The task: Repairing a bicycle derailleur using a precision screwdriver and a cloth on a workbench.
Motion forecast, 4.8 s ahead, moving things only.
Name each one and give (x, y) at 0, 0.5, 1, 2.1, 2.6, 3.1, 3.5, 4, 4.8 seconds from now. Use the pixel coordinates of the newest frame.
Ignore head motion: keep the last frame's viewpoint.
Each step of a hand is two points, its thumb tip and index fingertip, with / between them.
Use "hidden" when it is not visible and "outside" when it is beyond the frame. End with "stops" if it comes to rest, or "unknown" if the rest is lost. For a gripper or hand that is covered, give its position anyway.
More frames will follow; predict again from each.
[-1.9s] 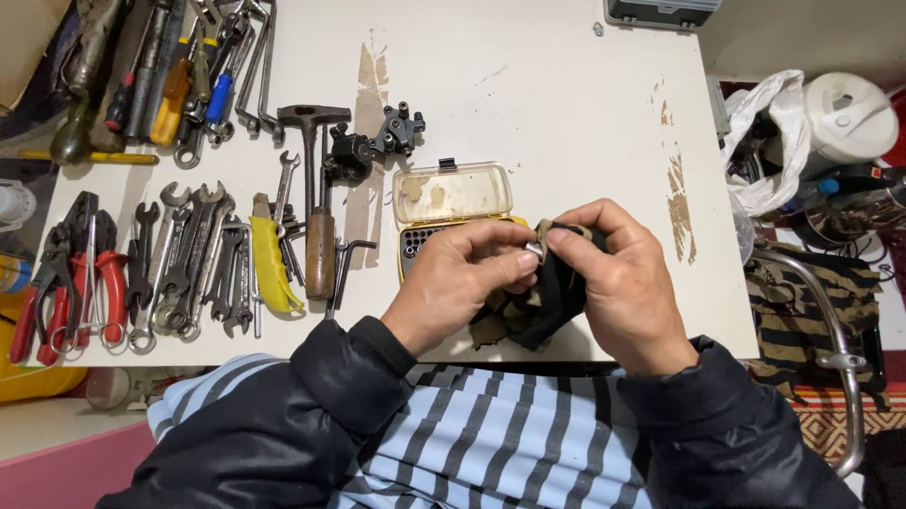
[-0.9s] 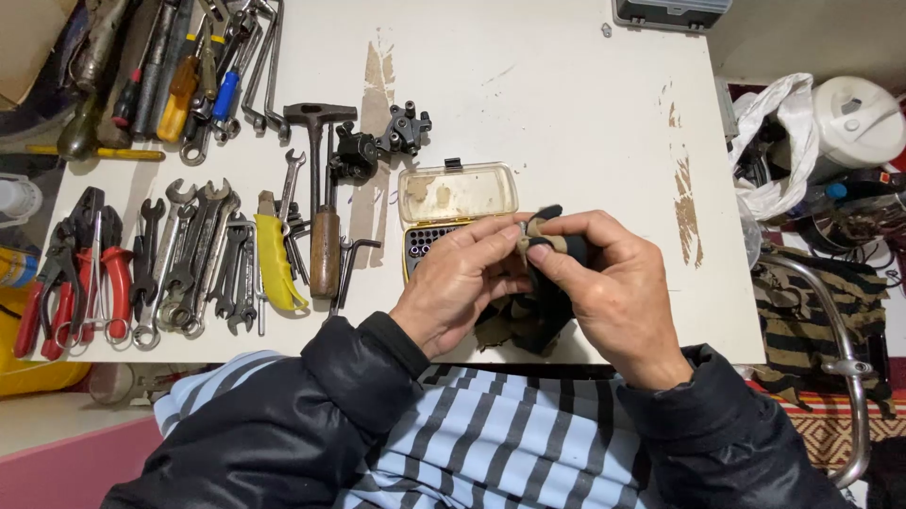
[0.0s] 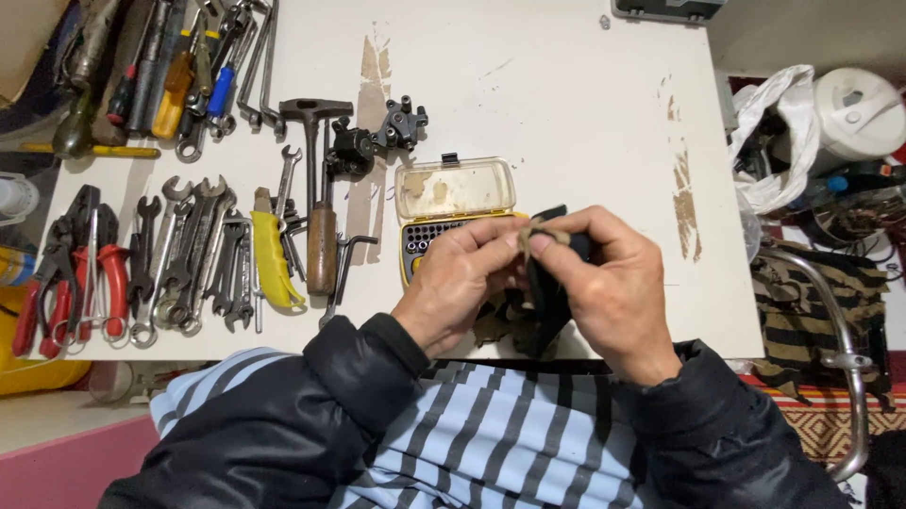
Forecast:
left hand: (520, 240)/(536, 226) (509, 234)/(524, 231) (514, 242)/(526, 239) (521, 238)/(527, 239) (522, 239)/(530, 240) (520, 236)/(528, 236) (523, 247)/(532, 248) (520, 256)/(524, 255) (522, 241)/(535, 245)
right hand: (532, 245)/(537, 231) (522, 250)/(526, 234) (522, 251)/(524, 237) (552, 233)/(554, 221) (548, 233)/(550, 219) (556, 228)/(558, 209) (548, 235)/(551, 219) (534, 259)/(543, 239) (568, 228)/(567, 216)

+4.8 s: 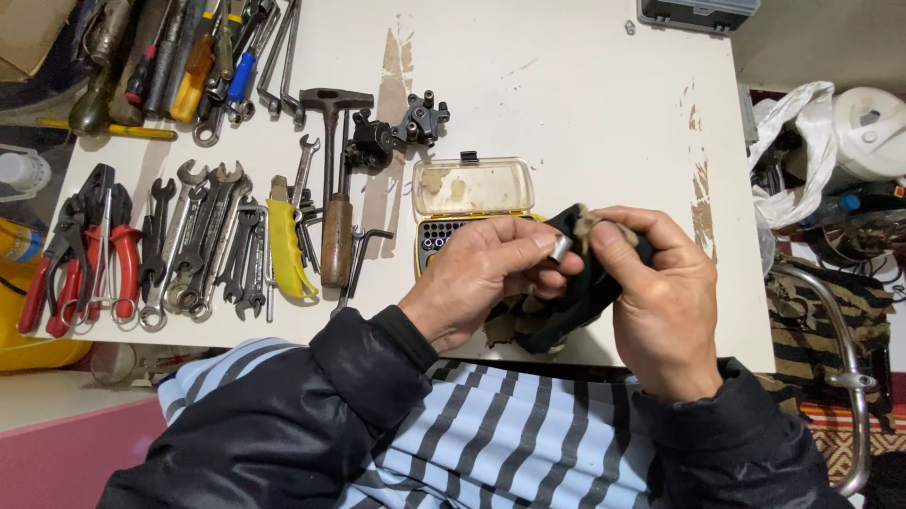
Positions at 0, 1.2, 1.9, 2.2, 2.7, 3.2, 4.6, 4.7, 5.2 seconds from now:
small silver socket: (561, 249) (560, 266) (565, 246) (563, 256) (561, 271) (562, 273) (559, 250) (561, 246) (557, 253)
left hand: (549, 241)/(562, 246) (555, 252)/(554, 261) (554, 243)/(570, 239) (548, 244)/(559, 255) (555, 259)/(551, 267) (556, 261)/(544, 272) (550, 239)/(552, 242) (549, 236)/(552, 238) (548, 248)/(546, 249)
right hand: (597, 230)/(596, 218) (574, 246)/(577, 234) (596, 231)/(590, 219) (569, 255)/(564, 235) (573, 252)/(563, 249) (570, 250)/(566, 256) (584, 261)/(585, 256) (587, 257)/(589, 256) (565, 262)/(569, 251)

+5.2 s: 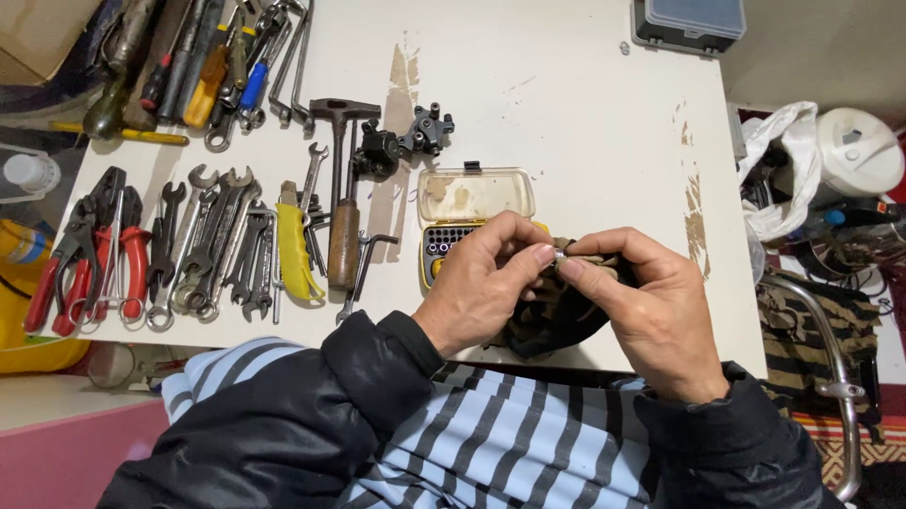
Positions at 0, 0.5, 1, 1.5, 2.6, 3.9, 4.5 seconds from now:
small silver socket: (558, 257) (551, 259) (555, 262) (557, 258) (568, 287) (538, 246) (539, 250)
left hand: (549, 252)/(548, 253) (546, 245)/(548, 257) (547, 260)/(549, 256) (552, 249)/(553, 251) (558, 279)/(550, 283) (532, 226)/(537, 242) (536, 240)/(547, 248)
right hand: (566, 266)/(569, 255) (569, 264)/(569, 248) (563, 269)/(562, 265) (582, 271)/(577, 249) (575, 291)/(562, 271) (579, 253)/(579, 233) (543, 276)/(539, 255)

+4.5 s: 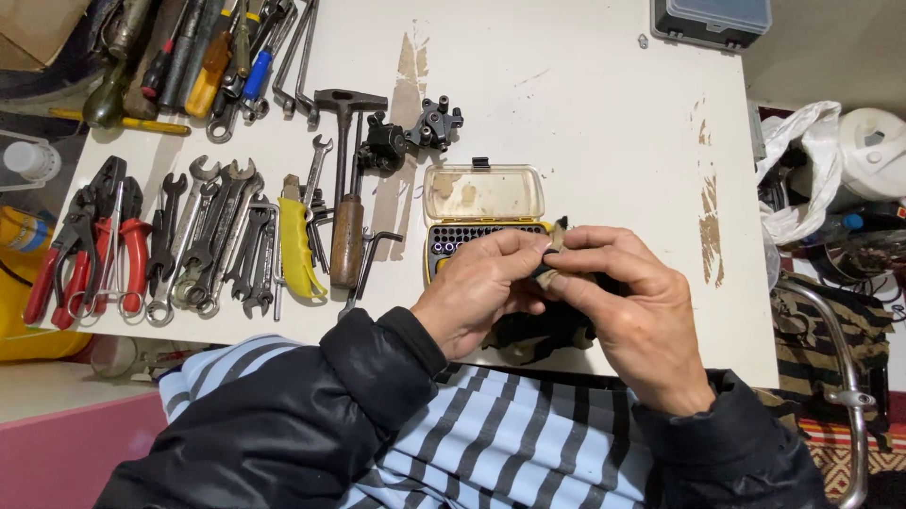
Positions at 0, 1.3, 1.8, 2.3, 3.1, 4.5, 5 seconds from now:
camouflage cloth: (551, 318) (581, 315) (579, 316) (558, 319) (554, 320) (567, 323) (566, 324)
small silver socket: (548, 253) (571, 273) (557, 278) (557, 270) (557, 258) (567, 268) (566, 277)
left hand: (545, 243)/(557, 251) (566, 260)/(580, 273) (557, 263)/(565, 274) (548, 247)/(559, 250) (550, 250)/(555, 253) (562, 272)/(569, 264) (557, 275)/(560, 271)
right hand: (553, 282)/(549, 260) (592, 257)/(593, 233) (574, 267)/(569, 245) (575, 266)/(568, 252) (573, 270)/(571, 258) (585, 281)/(577, 262) (578, 289)/(573, 283)

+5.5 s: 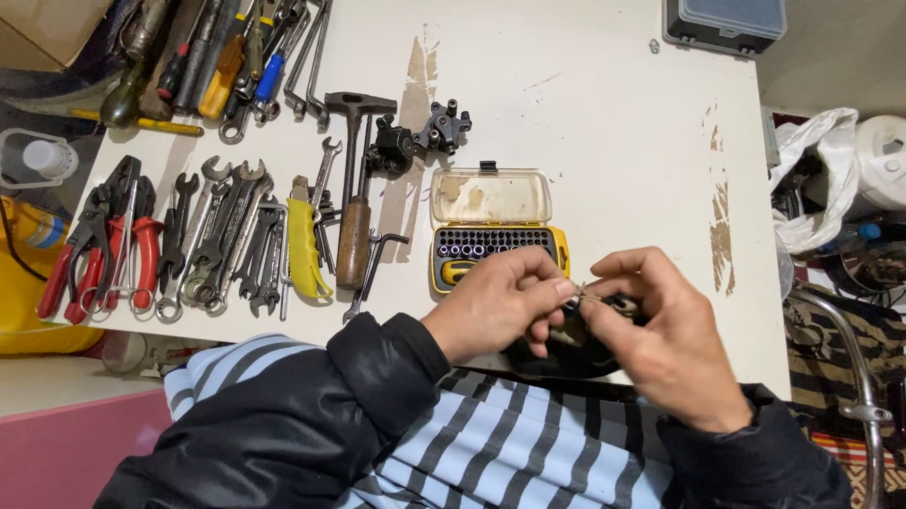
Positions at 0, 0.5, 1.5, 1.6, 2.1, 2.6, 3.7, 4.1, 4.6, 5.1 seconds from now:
camouflage cloth: (578, 339) (581, 333) (575, 350) (573, 350) (561, 347) (566, 343) (565, 349) (552, 346) (560, 351) (558, 327)
small silver socket: (576, 298) (587, 283) (575, 305) (574, 307) (557, 296) (575, 291) (566, 297) (562, 299) (575, 297) (554, 275)
left hand: (574, 288)/(562, 296) (580, 280)/(579, 273) (575, 303)/(571, 305) (576, 294)/(567, 302) (565, 266)/(549, 293) (565, 285)/(560, 285) (568, 295)/(553, 304) (572, 274)/(544, 314) (570, 293)/(560, 308) (557, 247)/(554, 292)
right hand: (583, 308)/(591, 278) (592, 300)/(599, 285) (583, 322)/(581, 283) (583, 316)/(585, 284) (570, 310)/(570, 285) (581, 302)/(578, 280) (578, 310)/(593, 279) (574, 306)/(588, 289) (576, 310)/(593, 292) (578, 292)/(590, 252)

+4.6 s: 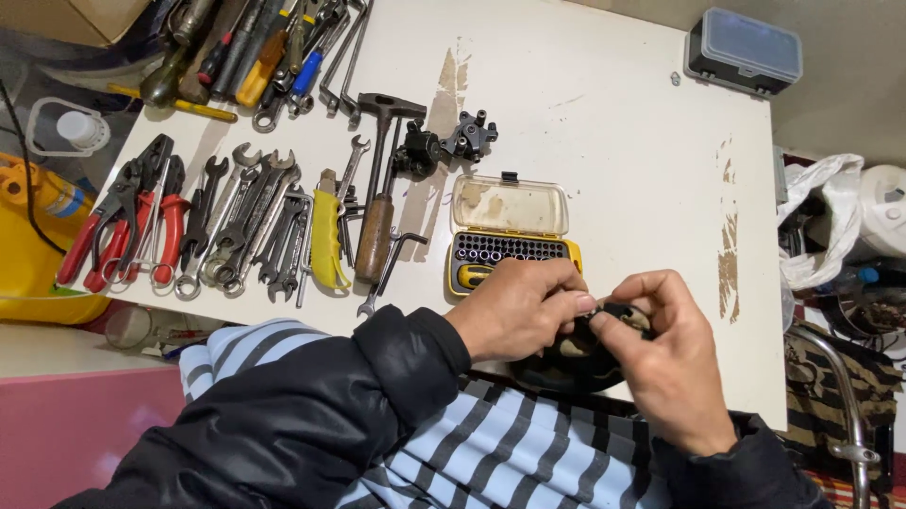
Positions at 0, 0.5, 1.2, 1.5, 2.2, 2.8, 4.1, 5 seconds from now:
camouflage cloth: (575, 356) (577, 333) (580, 337) (595, 319) (592, 334) (597, 326) (589, 336) (585, 338)
small silver socket: (595, 305) (576, 282) (577, 280) (587, 274) (596, 270) (588, 264) (592, 275) (593, 293)
left hand: (590, 301)/(579, 315) (581, 255)/(575, 298) (585, 253)/(568, 296) (588, 259)/(571, 291) (584, 267)/(600, 266) (578, 256)/(596, 260) (590, 279)/(596, 268) (599, 272)/(579, 306)
right hand: (593, 318)/(611, 302) (599, 300)/(613, 262) (598, 295)/(593, 277) (639, 272)/(641, 253) (618, 287)/(621, 278) (636, 283)/(639, 267) (614, 301)/(612, 287) (614, 298)/(627, 283)

